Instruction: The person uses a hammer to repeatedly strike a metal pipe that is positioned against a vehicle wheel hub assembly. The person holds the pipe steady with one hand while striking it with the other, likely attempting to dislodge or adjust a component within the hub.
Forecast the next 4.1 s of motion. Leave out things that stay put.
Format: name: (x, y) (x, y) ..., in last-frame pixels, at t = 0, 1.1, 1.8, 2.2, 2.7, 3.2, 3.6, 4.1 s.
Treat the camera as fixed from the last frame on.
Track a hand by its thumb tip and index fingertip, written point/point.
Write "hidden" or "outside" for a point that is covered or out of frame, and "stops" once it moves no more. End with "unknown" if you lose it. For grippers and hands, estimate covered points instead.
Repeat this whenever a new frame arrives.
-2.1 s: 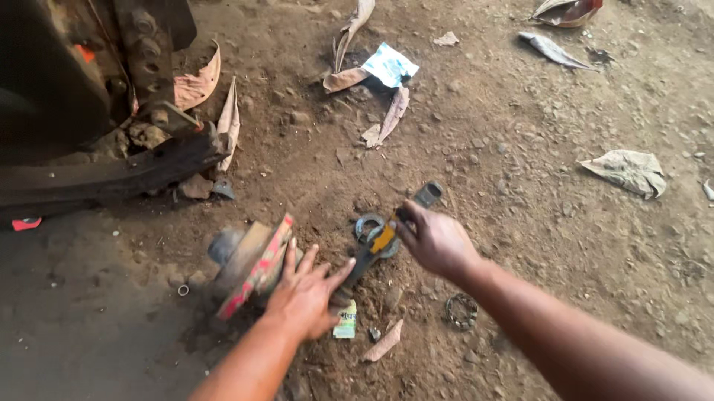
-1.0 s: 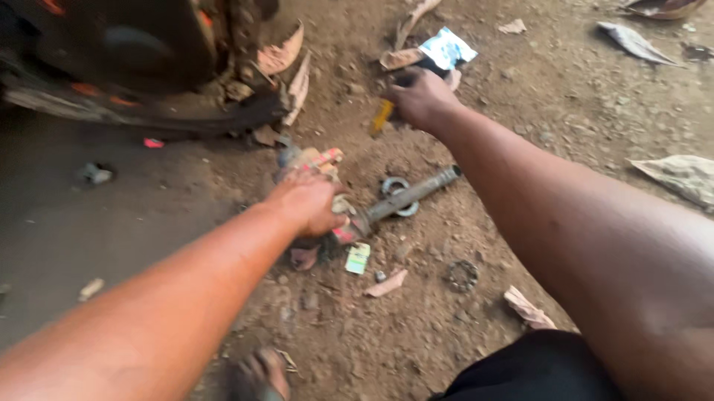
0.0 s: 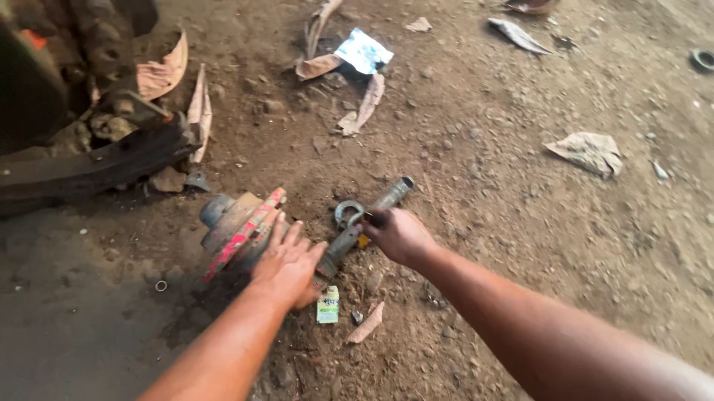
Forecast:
small yellow and black hand tool: (369, 232) (351, 240) (366, 209) (379, 207) (378, 240) (399, 214) (378, 238) (388, 229)
left hand: (316, 299)/(321, 244) (313, 269)/(319, 253) (311, 274)/(318, 256) (309, 282)/(315, 262) (313, 270)/(318, 254) (313, 270)/(316, 257) (311, 274)/(315, 256) (313, 268)/(314, 256)
right hand: (361, 230)/(361, 229) (358, 237)/(360, 241) (362, 213)/(374, 220) (374, 209)/(386, 210) (384, 247)/(373, 233) (399, 207)/(390, 216) (372, 246)/(375, 249) (376, 230)/(376, 238)

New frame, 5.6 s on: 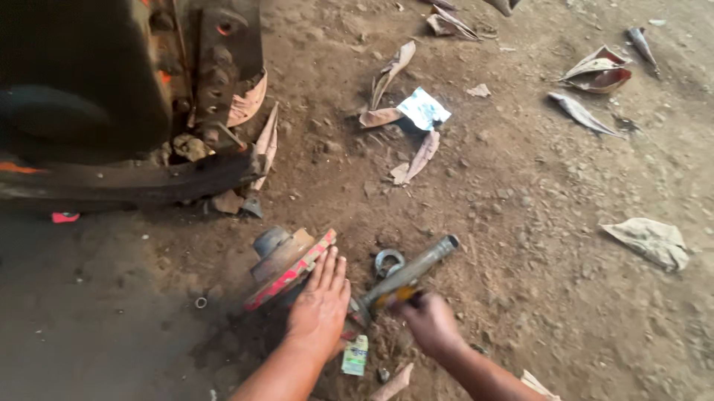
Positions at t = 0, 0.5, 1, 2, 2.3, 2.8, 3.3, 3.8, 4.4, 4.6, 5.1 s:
small yellow and black hand tool: (398, 296) (390, 308) (381, 293) (401, 267) (420, 259) (405, 260) (435, 256) (391, 274) (432, 255) (393, 273) (432, 239)
left hand: (336, 319)/(342, 277) (334, 328)/(336, 276) (338, 318)/(344, 280) (333, 318)/(339, 278) (337, 309)/(339, 277) (349, 330)/(337, 285) (363, 330)/(360, 291) (363, 329)/(357, 288) (363, 325)/(358, 288) (363, 325)/(358, 287) (355, 324)/(355, 293)
right hand: (392, 304)/(389, 306) (385, 316)/(383, 315) (375, 301)/(384, 311) (396, 274)/(402, 277) (415, 264)/(421, 272) (401, 267)/(407, 258) (428, 265)/(426, 270) (399, 282)/(400, 285) (419, 266)/(421, 268) (394, 282)/(393, 285) (423, 249)/(434, 259)

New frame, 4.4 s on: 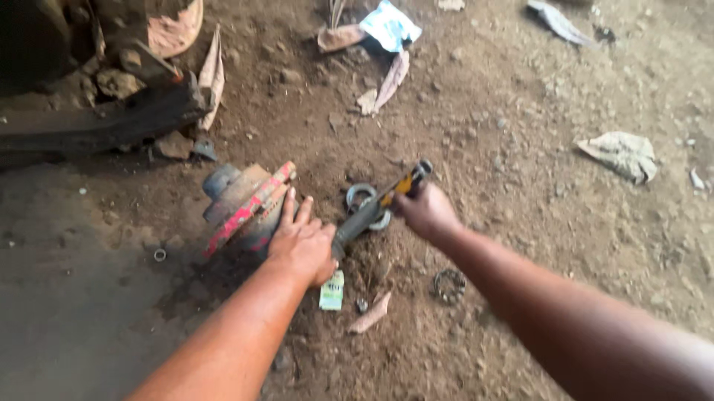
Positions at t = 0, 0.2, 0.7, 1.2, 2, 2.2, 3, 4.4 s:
small yellow and black hand tool: (402, 188) (361, 210) (402, 172) (357, 188) (368, 190) (374, 198) (368, 224) (377, 244)
left hand: (331, 264)/(324, 228) (331, 264)/(325, 226) (322, 263)/(323, 233) (324, 264)/(323, 241) (318, 267)/(319, 227) (324, 271)/(320, 235) (322, 269)/(315, 243) (323, 270)/(316, 244)
right hand: (388, 201)/(391, 203) (362, 219)/(362, 222) (393, 183)/(405, 194) (358, 204)/(370, 207) (381, 211)/(381, 211) (371, 211)/(381, 216) (374, 227)/(372, 231) (373, 245)/(371, 243)

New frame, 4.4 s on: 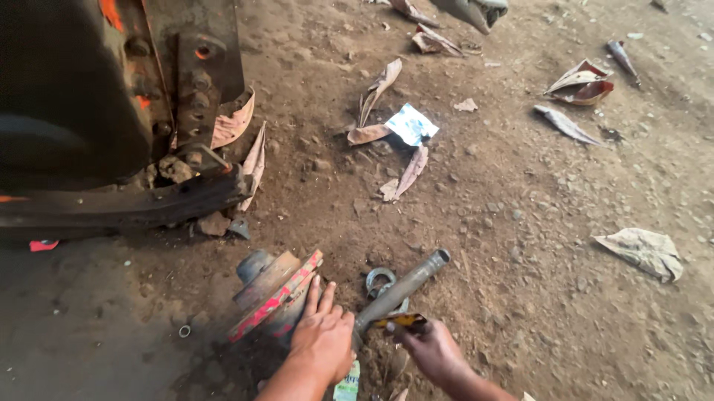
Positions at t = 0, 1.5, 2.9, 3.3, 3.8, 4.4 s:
small yellow and black hand tool: (402, 322) (449, 274) (417, 292) (413, 294) (430, 288) (422, 282)
right hand: (397, 323)/(395, 320) (453, 278)/(458, 279) (413, 296)/(420, 288) (409, 301)/(414, 298) (423, 290)/(431, 280) (415, 289)/(422, 284)

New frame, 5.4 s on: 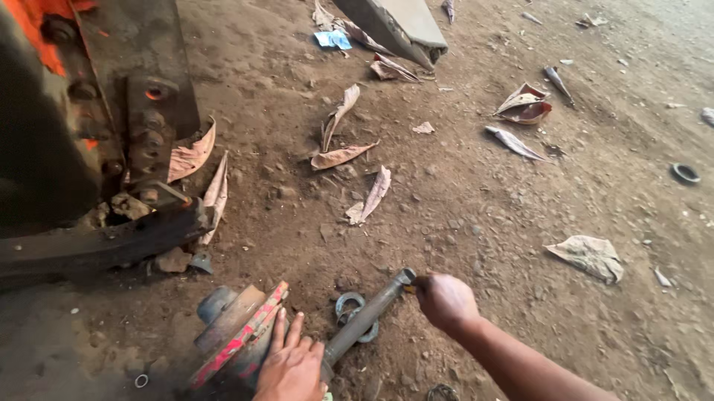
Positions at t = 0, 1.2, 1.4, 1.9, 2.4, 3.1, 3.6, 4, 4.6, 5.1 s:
small yellow and black hand tool: (413, 287) (414, 285) (401, 294) (410, 293) (420, 291) (420, 260) (401, 273) (408, 274) (390, 282) (411, 281)
right hand: (419, 288)/(415, 287) (416, 296)/(416, 300) (413, 288)/(414, 292) (413, 289)/(413, 295) (424, 291)/(420, 289) (417, 258)/(421, 256) (405, 259)/(408, 265) (405, 261)/(410, 268) (391, 273)/(400, 272) (401, 270)/(405, 275)

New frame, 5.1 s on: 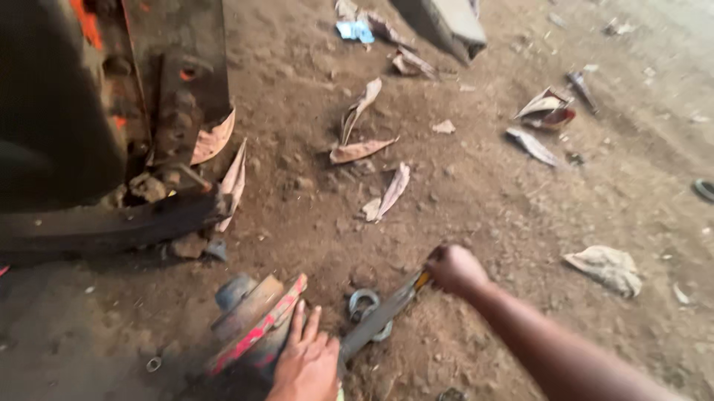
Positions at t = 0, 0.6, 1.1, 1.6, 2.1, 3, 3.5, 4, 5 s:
small yellow and black hand tool: (425, 275) (393, 288) (394, 290) (368, 306) (399, 284) (386, 326) (422, 284) (394, 295) (403, 293)
left hand: (329, 370)/(325, 344) (329, 376)/(324, 347) (326, 363)/(324, 337) (325, 364)/(325, 336) (326, 369)/(322, 340) (329, 367)/(324, 337) (326, 369)/(321, 338) (325, 352)/(321, 337) (325, 373)/(320, 341)
right hand: (416, 263)/(419, 269) (396, 280)/(392, 278) (396, 280)/(396, 282) (375, 286)/(380, 292) (390, 278)/(390, 281) (389, 322)/(386, 319) (423, 288)/(425, 286) (393, 303)/(390, 304) (399, 292)/(401, 299)

